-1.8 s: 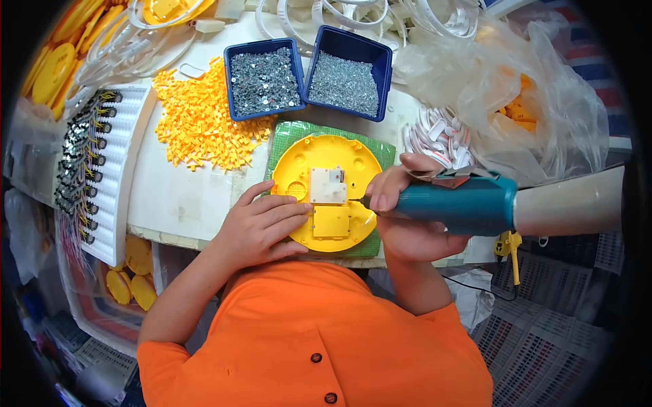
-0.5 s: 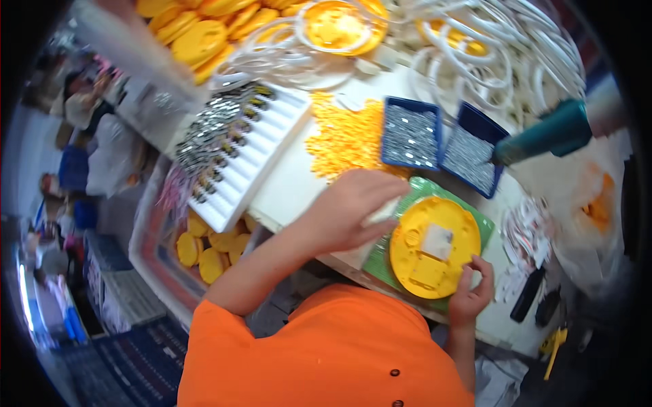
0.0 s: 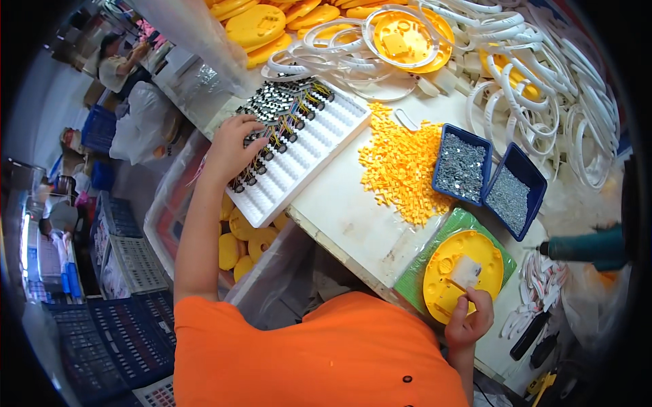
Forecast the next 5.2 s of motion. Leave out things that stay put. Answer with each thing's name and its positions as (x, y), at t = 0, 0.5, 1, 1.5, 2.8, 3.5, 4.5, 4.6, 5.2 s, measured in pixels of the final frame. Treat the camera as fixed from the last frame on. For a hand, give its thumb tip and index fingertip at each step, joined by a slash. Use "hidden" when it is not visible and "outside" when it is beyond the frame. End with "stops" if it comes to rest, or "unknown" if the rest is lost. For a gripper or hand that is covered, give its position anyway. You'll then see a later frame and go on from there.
teal electric screwdriver: (596, 248) (596, 248) (596, 248) (596, 248) (552, 284) (544, 295) (534, 276) (528, 275) (559, 294)
small speaker with wires and circuit board: (233, 180) (233, 156) (440, 286) (450, 264) (453, 264) hidden (446, 261) (446, 260) (450, 266)
left hand: (262, 137)/(257, 129) (253, 139)/(251, 133) (436, 258)/(456, 257) (439, 238)/(443, 227) (443, 253)/(446, 247) (444, 275)/(446, 267) (441, 268)/(438, 255) (441, 267)/(438, 253) (457, 178)/(459, 167)
right hand: (463, 299)/(468, 290) (457, 294)/(460, 283) (432, 286)/(412, 280) (442, 272)/(450, 262) (557, 297)/(522, 229) (554, 307)/(515, 236) (539, 293)/(499, 232) (535, 289)/(492, 234) (567, 318)/(534, 237)

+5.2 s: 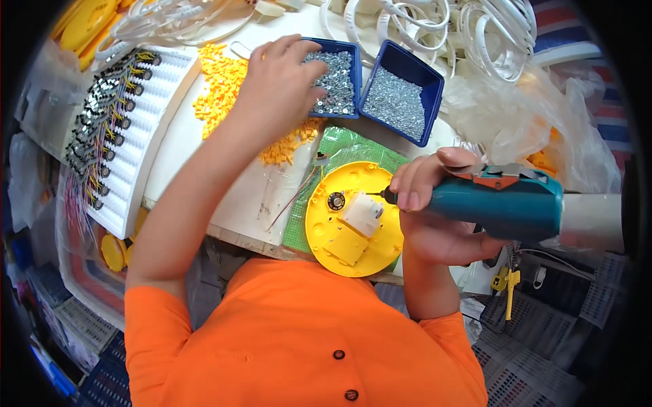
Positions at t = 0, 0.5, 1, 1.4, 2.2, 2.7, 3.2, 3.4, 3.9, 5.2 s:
teal electric screwdriver: (499, 203) (485, 205) (490, 213) (456, 221) (445, 227) (458, 206) (526, 134) stops
round yellow plastic base with white gearbox: (357, 219) (357, 219) (357, 219) (348, 221) (350, 220) (361, 212) (374, 210) (374, 210) (375, 202) (369, 193)
small speaker with wires and circuit board: (336, 201) (336, 201) (335, 201) (335, 201) (335, 200) (344, 197) (349, 197) stops
left hand: (321, 95)/(321, 80) (332, 146)/(330, 138) (341, 208)/(340, 199) (321, 251)/(336, 192) (321, 258)/(335, 194) (335, 259)/(347, 191) (308, 189)/(303, 176) (304, 182)/(305, 175) (271, 197)/(280, 185) (294, 195)/(298, 189)
right hand: (523, 237)/(444, 140) (505, 237)/(422, 148) (510, 238)/(427, 149) (476, 243)/(400, 170) (462, 254)/(388, 179) (484, 230)/(398, 145) (438, 220)/(447, 202) (404, 230)/(413, 216) (408, 213)/(413, 200) (452, 246)/(458, 238)

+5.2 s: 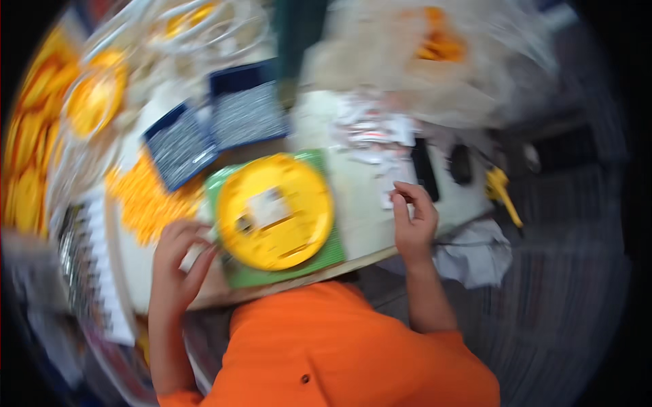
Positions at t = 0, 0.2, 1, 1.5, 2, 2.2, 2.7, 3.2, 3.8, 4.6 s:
yellow soldering gun: (498, 185) (498, 185) (440, 211) (375, 227) (356, 179) (352, 179) (383, 208) (333, 251) stops
left hand: (210, 251)/(208, 245) (218, 249)/(217, 249) (257, 263)/(256, 260) (263, 245)/(261, 242) (266, 253)/(264, 249) (265, 254)/(263, 250) (257, 245)/(256, 240) (257, 235)/(255, 235) stops
right hand: (400, 197)/(400, 185) (474, 193)/(471, 188) (456, 218)/(455, 198) (377, 248)/(384, 211) (360, 196)/(366, 174) (356, 196)/(364, 174) (383, 231)/(399, 201) (338, 279)/(348, 255) stops

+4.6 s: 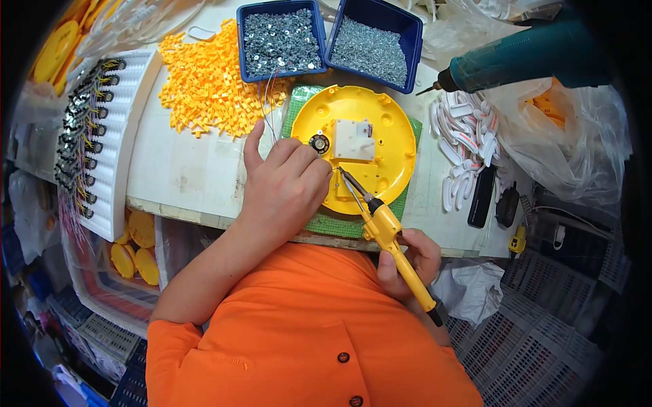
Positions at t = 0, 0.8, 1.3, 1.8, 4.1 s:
yellow soldering gun: (384, 226) (389, 226) (392, 227) (395, 227) (410, 242)
right hand: (378, 255)/(404, 234) (382, 262)/(410, 235) (387, 261)/(415, 237) (389, 263)/(417, 238) (406, 269)/(430, 253)

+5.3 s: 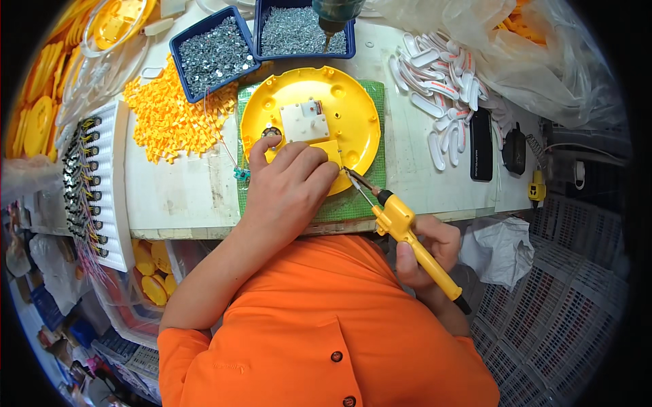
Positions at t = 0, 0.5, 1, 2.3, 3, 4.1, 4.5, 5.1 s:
round yellow plastic base with white gearbox: (310, 132) (310, 132) (310, 132) (306, 164) stops
small speaker with wires and circuit board: (271, 134) (273, 135) (273, 135) (260, 168) (264, 164) hidden hidden hidden
yellow soldering gun: (395, 217) (403, 218) (440, 143) (395, 132) (386, 132) (393, 168) (379, 175) (377, 175)
left hand: (323, 177)/(329, 172) (323, 177)/(330, 172) (329, 175)/(328, 172) (157, 165)/(153, 163) (335, 191)/(337, 178) (299, 145)/(291, 142) stops
right hand: (397, 247)/(420, 223) (403, 247)/(428, 222) (445, 190)/(454, 145) (377, 170)/(383, 139) (356, 186)/(380, 150) (407, 195)/(408, 162) (396, 200)/(395, 172) (395, 201)/(394, 173)

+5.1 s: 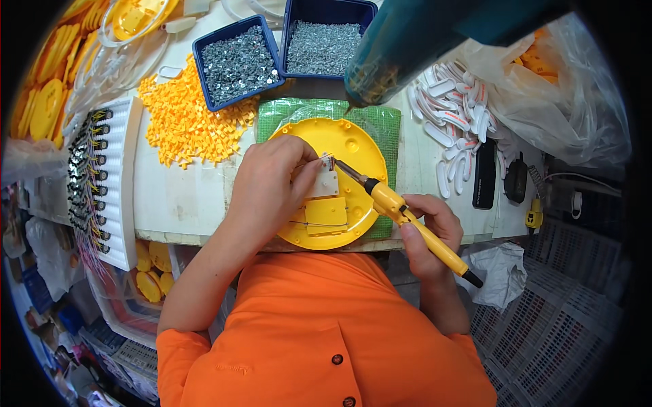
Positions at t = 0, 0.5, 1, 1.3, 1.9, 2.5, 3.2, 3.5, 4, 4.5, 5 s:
small speaker with wires and circuit board: hidden hidden hidden hidden hidden hidden hidden hidden (291, 180) (261, 207) (261, 205)
yellow soldering gun: (388, 200) (403, 197) (415, 193) (408, 194) (401, 195) (408, 196) (544, 239) (542, 223) stops
right hand: (403, 226)/(404, 200) (419, 222)/(418, 192) (438, 206)/(430, 186) (433, 206)/(421, 189) (428, 203)/(416, 189) (431, 206)/(420, 190) (544, 254)/(544, 244) (547, 232)/(544, 226) (482, 200)/(483, 191) (269, 212)/(255, 200) (267, 222)/(257, 208)

